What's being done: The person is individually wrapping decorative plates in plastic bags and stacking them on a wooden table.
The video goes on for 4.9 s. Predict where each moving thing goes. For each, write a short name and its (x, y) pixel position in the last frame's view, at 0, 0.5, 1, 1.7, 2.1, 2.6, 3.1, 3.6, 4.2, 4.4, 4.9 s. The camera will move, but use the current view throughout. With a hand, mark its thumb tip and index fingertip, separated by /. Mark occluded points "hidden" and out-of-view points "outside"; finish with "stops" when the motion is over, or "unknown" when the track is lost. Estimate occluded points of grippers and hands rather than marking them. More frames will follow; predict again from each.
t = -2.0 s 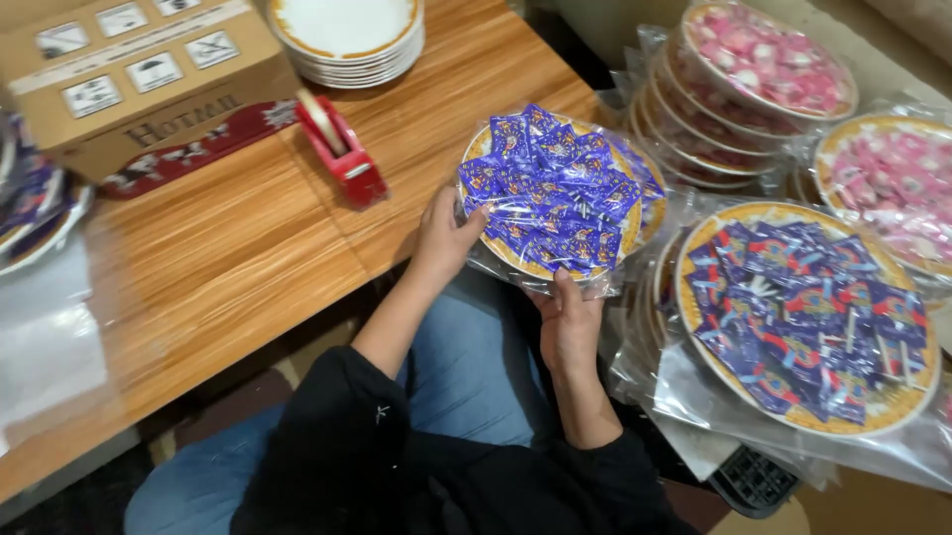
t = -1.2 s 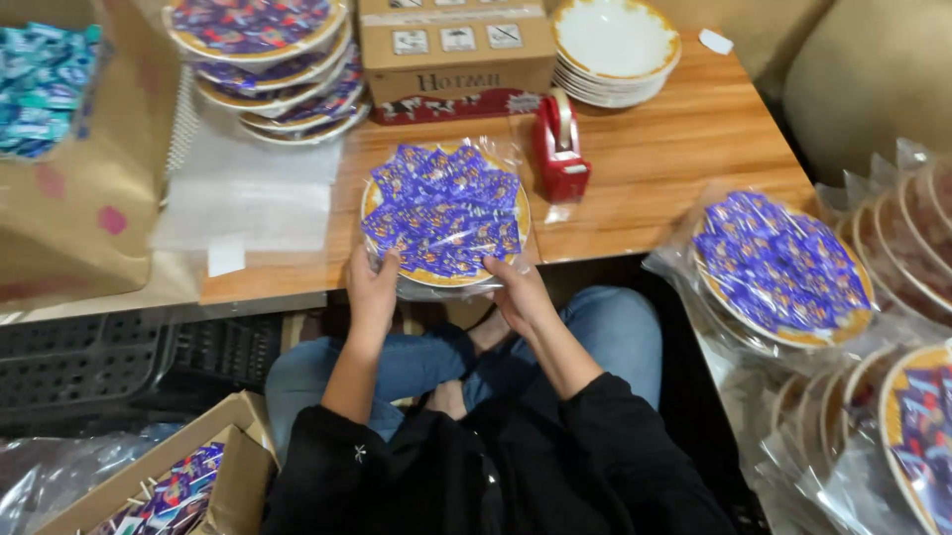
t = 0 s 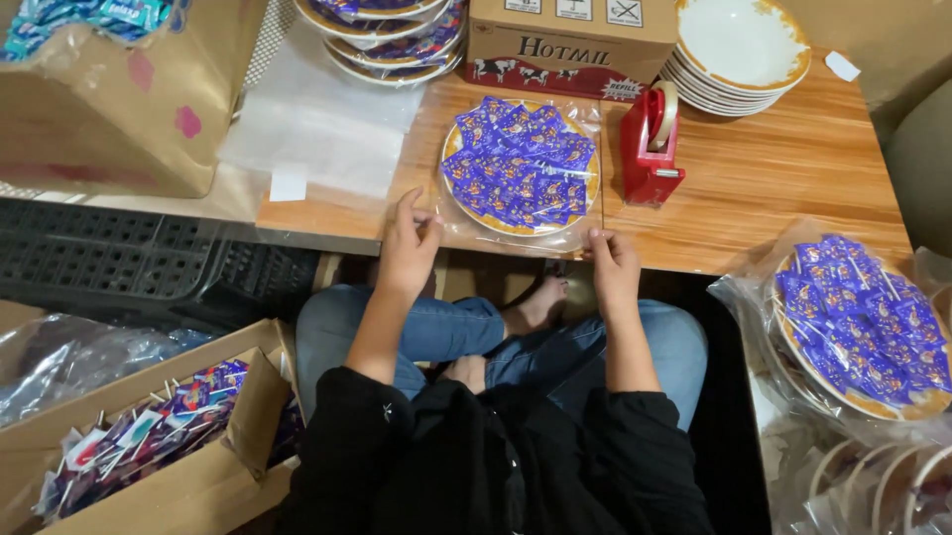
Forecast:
gold-rimmed plate of purple candies in a clear plastic bag: (519, 168) (520, 169) (526, 144) stops
left hand: (437, 221)/(419, 190) (448, 214)/(469, 203) (468, 195)/(462, 145) (463, 210)/(477, 205) (440, 235)/(450, 222) (441, 249)/(453, 236) (439, 252)/(450, 240) (446, 254)/(455, 245) (458, 291)/(473, 284) (449, 300)/(467, 291) (440, 203)/(453, 158)
right hand: (596, 229)/(590, 234) (602, 231)/(605, 239) (607, 187)/(608, 194) (593, 218)/(593, 209) (581, 264)/(581, 246) (599, 295)/(598, 280) (597, 312)/(605, 292) (591, 295)/(589, 283) (599, 307)/(592, 295) (608, 316)/(603, 306) (606, 204)/(604, 181)

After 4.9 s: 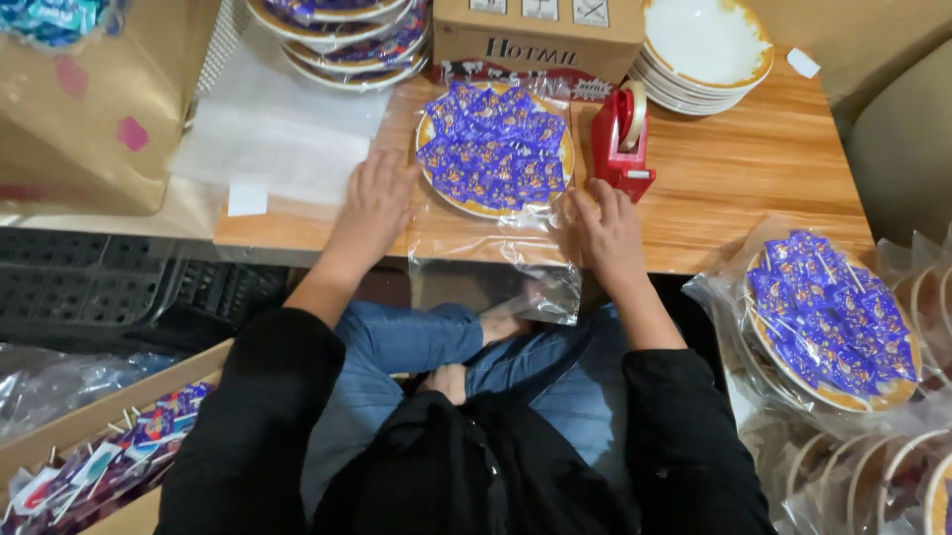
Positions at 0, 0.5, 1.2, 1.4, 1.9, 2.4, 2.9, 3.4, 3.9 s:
gold-rimmed plate of purple candies in a clear plastic bag: (494, 152) (496, 147) (529, 150) (542, 126) (487, 196) (485, 213) (488, 212) (487, 212) (482, 223)
left hand: (407, 215)/(419, 170) (443, 224)/(464, 187) (485, 164)/(498, 147) (473, 54)/(498, 43) (453, 115)/(447, 116) (448, 136)/(444, 139) (438, 130)/(428, 134) (418, 126)/(415, 110) (421, 135)/(417, 99)
right hand: (576, 211)/(572, 188) (567, 224)/(558, 177) (591, 164)/(592, 126) (640, 80)/(642, 60) (533, 127)/(527, 128) (539, 149)/(536, 149) (547, 123)/(549, 125) (559, 112)/(584, 86) (481, 174)/(488, 158)

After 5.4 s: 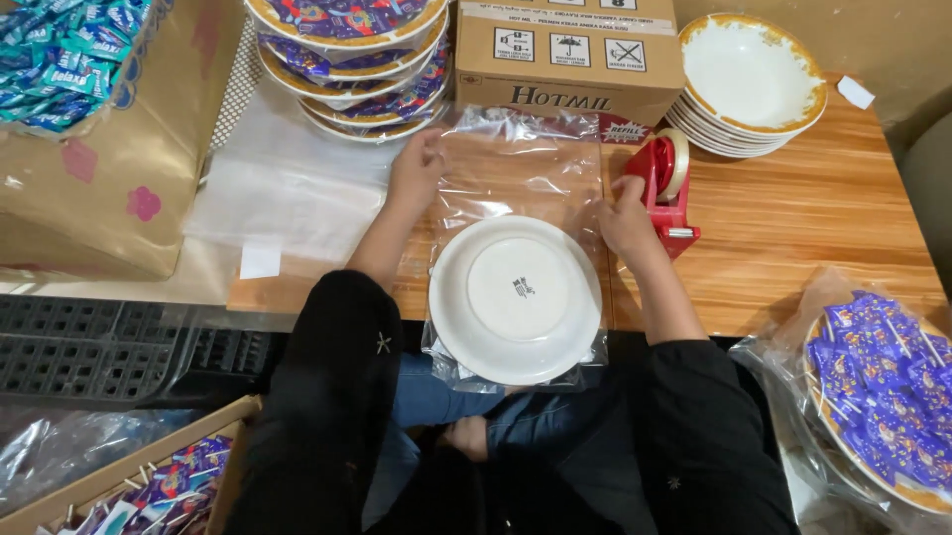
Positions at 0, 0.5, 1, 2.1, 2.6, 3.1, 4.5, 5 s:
left hand: (441, 158)/(440, 132) (447, 224)/(436, 199) (448, 232)/(447, 205) (457, 243)/(475, 228) (455, 245)/(478, 235) (461, 245)/(481, 236) (500, 221)/(506, 212) (545, 204)/(549, 205)
right hand: (588, 200)/(611, 188) (558, 218)/(549, 207) (518, 188)/(505, 179) (569, 140)/(562, 148) (530, 127)/(530, 137) (519, 138)/(520, 149) (582, 221)/(602, 204) (585, 223)/(596, 189)

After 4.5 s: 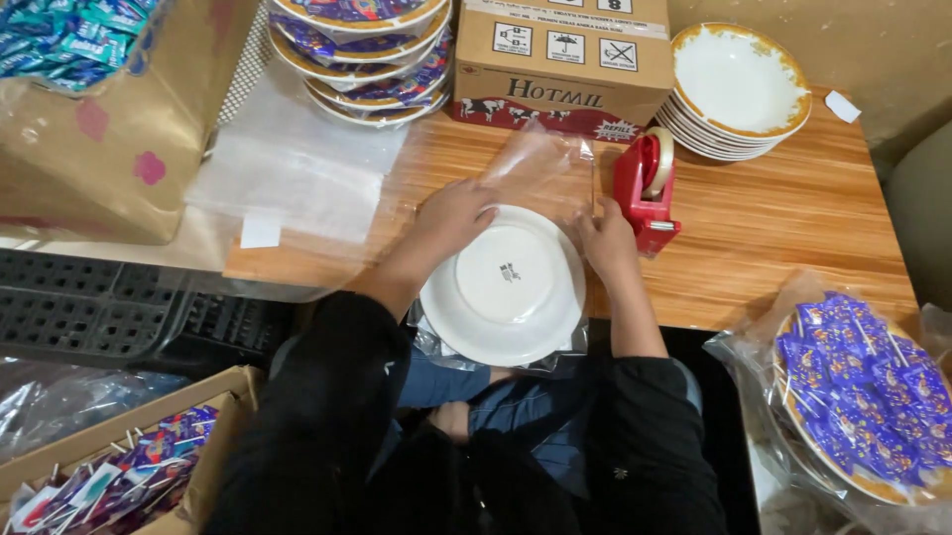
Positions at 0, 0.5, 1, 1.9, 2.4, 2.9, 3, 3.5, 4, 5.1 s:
left hand: (495, 207)/(502, 201) (541, 197)/(544, 198) (572, 139)/(546, 165) (517, 163)/(510, 161) (524, 156)/(502, 132) (550, 130)/(522, 133) (535, 132)/(522, 138) (513, 134)/(514, 115) (521, 207)/(522, 206) (485, 170)/(479, 172)
right hand: (575, 214)/(596, 200) (577, 215)/(590, 183) (558, 229)/(543, 192) (548, 236)/(539, 221) (545, 239)/(537, 219) (545, 237)/(535, 220) (545, 238)/(535, 220) (544, 254)/(536, 216) (632, 246)/(596, 203) (504, 189)/(509, 159)

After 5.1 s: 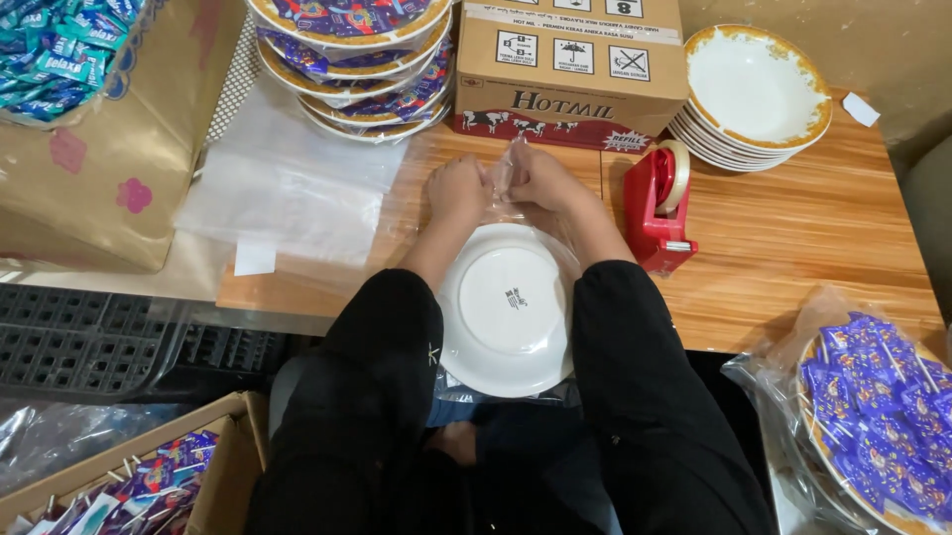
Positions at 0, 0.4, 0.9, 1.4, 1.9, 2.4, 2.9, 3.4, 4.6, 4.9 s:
left hand: (488, 179)/(481, 181) (498, 191)/(496, 192) (507, 191)/(502, 189) (515, 172)/(507, 158) (514, 165)/(510, 151) (511, 170)/(515, 164) (496, 166)/(509, 128) (520, 172)/(513, 167) (507, 181)/(511, 163) (508, 179)/(506, 175)
right hand: (508, 201)/(513, 169) (522, 170)/(521, 145) (516, 172)/(503, 165) (532, 153)/(533, 133) (532, 159)/(529, 138) (534, 165)/(527, 159) (529, 168)/(534, 164) (529, 162)/(532, 158) (532, 181)/(529, 163) (548, 157)/(527, 150)

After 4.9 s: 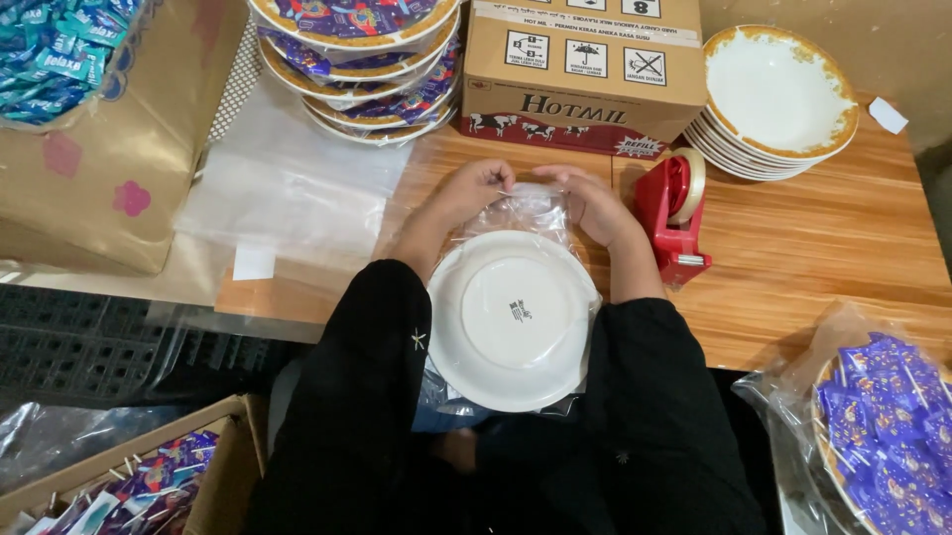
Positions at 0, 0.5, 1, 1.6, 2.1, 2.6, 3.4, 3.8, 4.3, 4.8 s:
left hand: (512, 195)/(510, 191) (513, 217)/(518, 180) (503, 197)/(510, 182) (500, 202)/(505, 192) (504, 216)/(498, 212) (498, 219)/(504, 203) (495, 214)/(500, 206) (508, 227)/(504, 219) (503, 226)/(504, 218) (500, 218)/(504, 217)
right hand: (554, 173)/(533, 164) (533, 207)/(532, 192) (542, 204)/(539, 184) (544, 209)/(538, 196) (543, 221)/(537, 219) (531, 222)/(530, 204) (538, 221)/(535, 207) (541, 231)/(540, 231) (537, 231)/(535, 214) (537, 232)/(537, 219)

